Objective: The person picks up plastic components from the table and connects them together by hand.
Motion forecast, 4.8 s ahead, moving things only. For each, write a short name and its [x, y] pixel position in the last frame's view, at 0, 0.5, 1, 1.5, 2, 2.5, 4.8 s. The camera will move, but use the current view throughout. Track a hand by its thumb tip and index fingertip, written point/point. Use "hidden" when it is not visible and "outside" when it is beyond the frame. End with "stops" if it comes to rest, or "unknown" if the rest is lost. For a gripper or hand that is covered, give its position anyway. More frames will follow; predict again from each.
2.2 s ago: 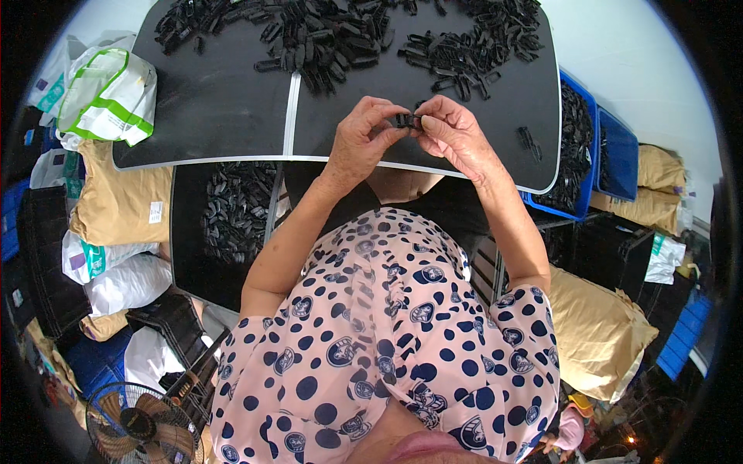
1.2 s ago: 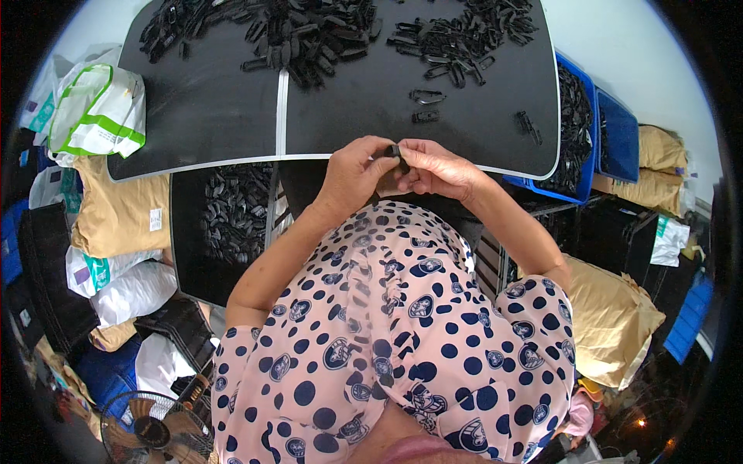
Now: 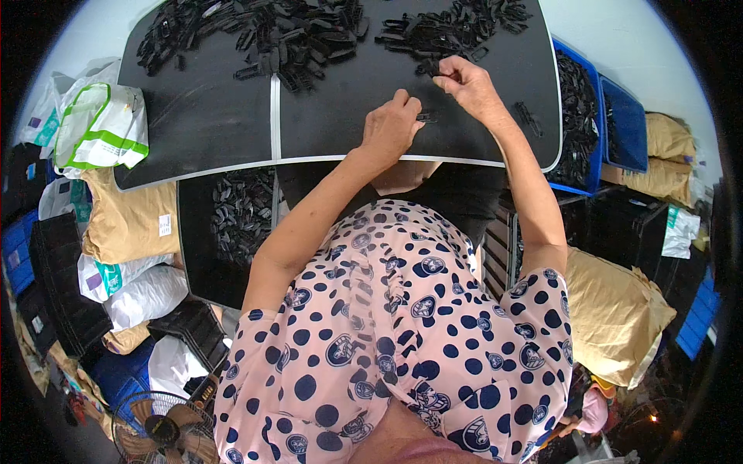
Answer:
black plastic clip body: [425, 117] [380, 113] [377, 114] [379, 137] [368, 142] [296, 172] hidden
black plastic loop piece: [432, 70] [418, 94] [400, 110] [395, 135] [384, 152] [304, 173] hidden
black plastic loop piece: [411, 93] [411, 93] [411, 93] [411, 93] [411, 93] [411, 93] [381, 145]
left hand: [421, 124]/[414, 109] [387, 116]/[386, 99] [384, 122]/[383, 105] [379, 144]/[379, 125] [373, 153]/[374, 136] [300, 180]/[306, 164] [367, 154]/[369, 137]
right hand: [441, 79]/[438, 63] [420, 100]/[412, 81] [414, 107]/[403, 101] [400, 133]/[403, 135] [384, 139]/[373, 145] [335, 174]/[332, 169] [383, 144]/[388, 143]

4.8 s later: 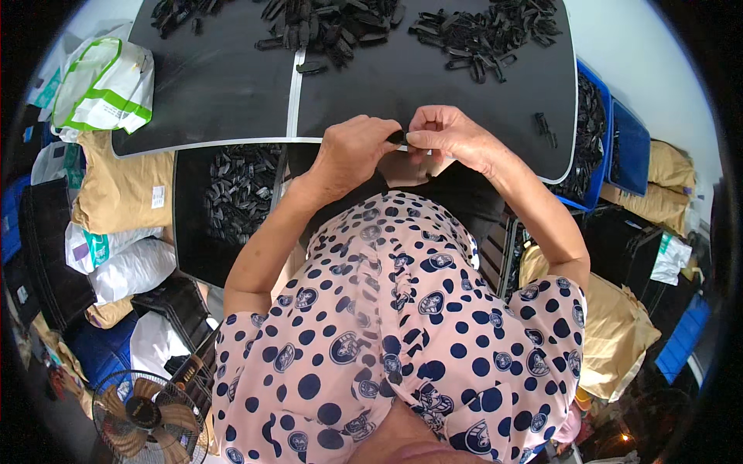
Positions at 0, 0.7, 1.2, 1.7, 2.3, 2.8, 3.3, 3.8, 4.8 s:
black plastic clip body: [311, 67] [311, 67] [312, 68] [356, 81] [389, 106] [398, 120] [396, 124] [356, 127] hidden
black plastic loop piece: hidden hidden [477, 60] [448, 77] [410, 106] [412, 122] [409, 134] [360, 135] hidden
left hand: [391, 145]/[396, 127] [394, 123]/[404, 119] [312, 71]/[309, 57] [371, 87]/[374, 66] [400, 115]/[403, 94] [397, 129]/[399, 111] [396, 140]/[397, 125] [358, 130]/[367, 120] [324, 63]/[339, 50]
right hand: [409, 137]/[413, 137] [402, 129]/[392, 145] [469, 63]/[485, 60] [453, 80]/[448, 72] [419, 106]/[412, 99] [417, 120]/[418, 119] [410, 121]/[399, 130] [368, 139]/[359, 151] [483, 83]/[482, 68]

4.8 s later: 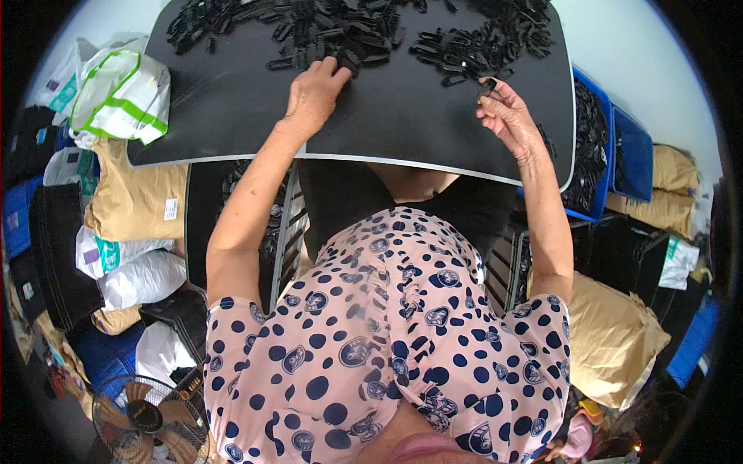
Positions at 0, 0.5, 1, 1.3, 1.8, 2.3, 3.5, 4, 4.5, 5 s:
black plastic clip body: [341, 66] [374, 103] [396, 123] [400, 131] [400, 142] [403, 149] hidden hidden hidden hidden
black plastic loop piece: [486, 88] [458, 104] [416, 126] [415, 131] [412, 142] [416, 157] hidden hidden hidden hidden
black plastic clip body: hidden hidden hidden hidden hidden hidden [342, 51] [360, 78] [400, 105] [404, 120]
black plastic loop piece: hidden hidden hidden hidden hidden hidden [504, 75] [470, 91] [416, 106] [415, 120]
left hand: [334, 84]/[347, 71] [369, 107]/[371, 87] [395, 134]/[399, 118] [399, 140]/[404, 124] [399, 148]/[399, 133] [404, 160]/[404, 145] [327, 62]/[342, 50] [375, 88]/[374, 72] [405, 115]/[404, 99] [405, 129]/[404, 113]
right hand: [484, 99]/[482, 84] [459, 111]/[449, 95] [426, 125]/[418, 118] [421, 129]/[416, 124] [418, 138]/[419, 136] [419, 145]/[409, 154] [510, 81]/[507, 66] [460, 96]/[458, 85] [428, 102]/[426, 98] [422, 117]/[423, 113]

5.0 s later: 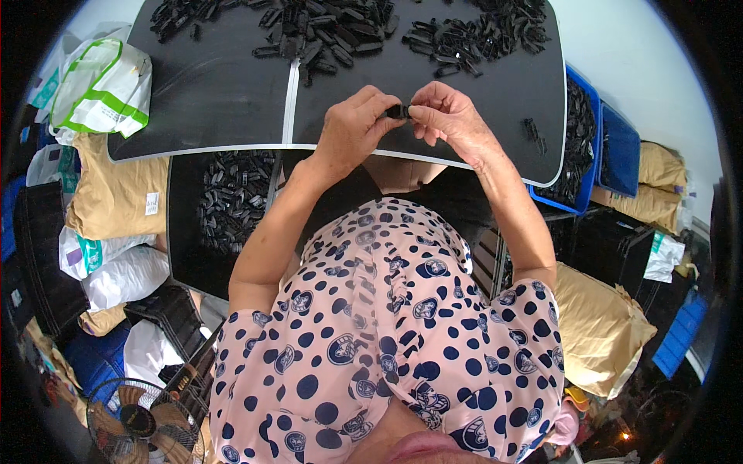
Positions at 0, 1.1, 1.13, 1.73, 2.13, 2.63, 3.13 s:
black plastic clip body: [395, 111] [405, 146] [407, 146] [400, 156] [408, 169] [406, 167] [342, 153]
black plastic loop piece: [406, 111] [421, 160] [423, 161] [412, 159] [413, 173] [412, 169] hidden
left hand: [395, 121]/[395, 105] [408, 159]/[402, 142] [408, 159]/[403, 141] [406, 171]/[408, 153] [403, 186]/[419, 163] [418, 186]/[420, 150] [347, 153]/[354, 139]
right hand: [414, 109]/[414, 105] [416, 142]/[410, 151] [416, 141]/[410, 150] [419, 156]/[406, 153] [406, 188]/[384, 166] [396, 182]/[385, 159] [355, 176]/[351, 145]

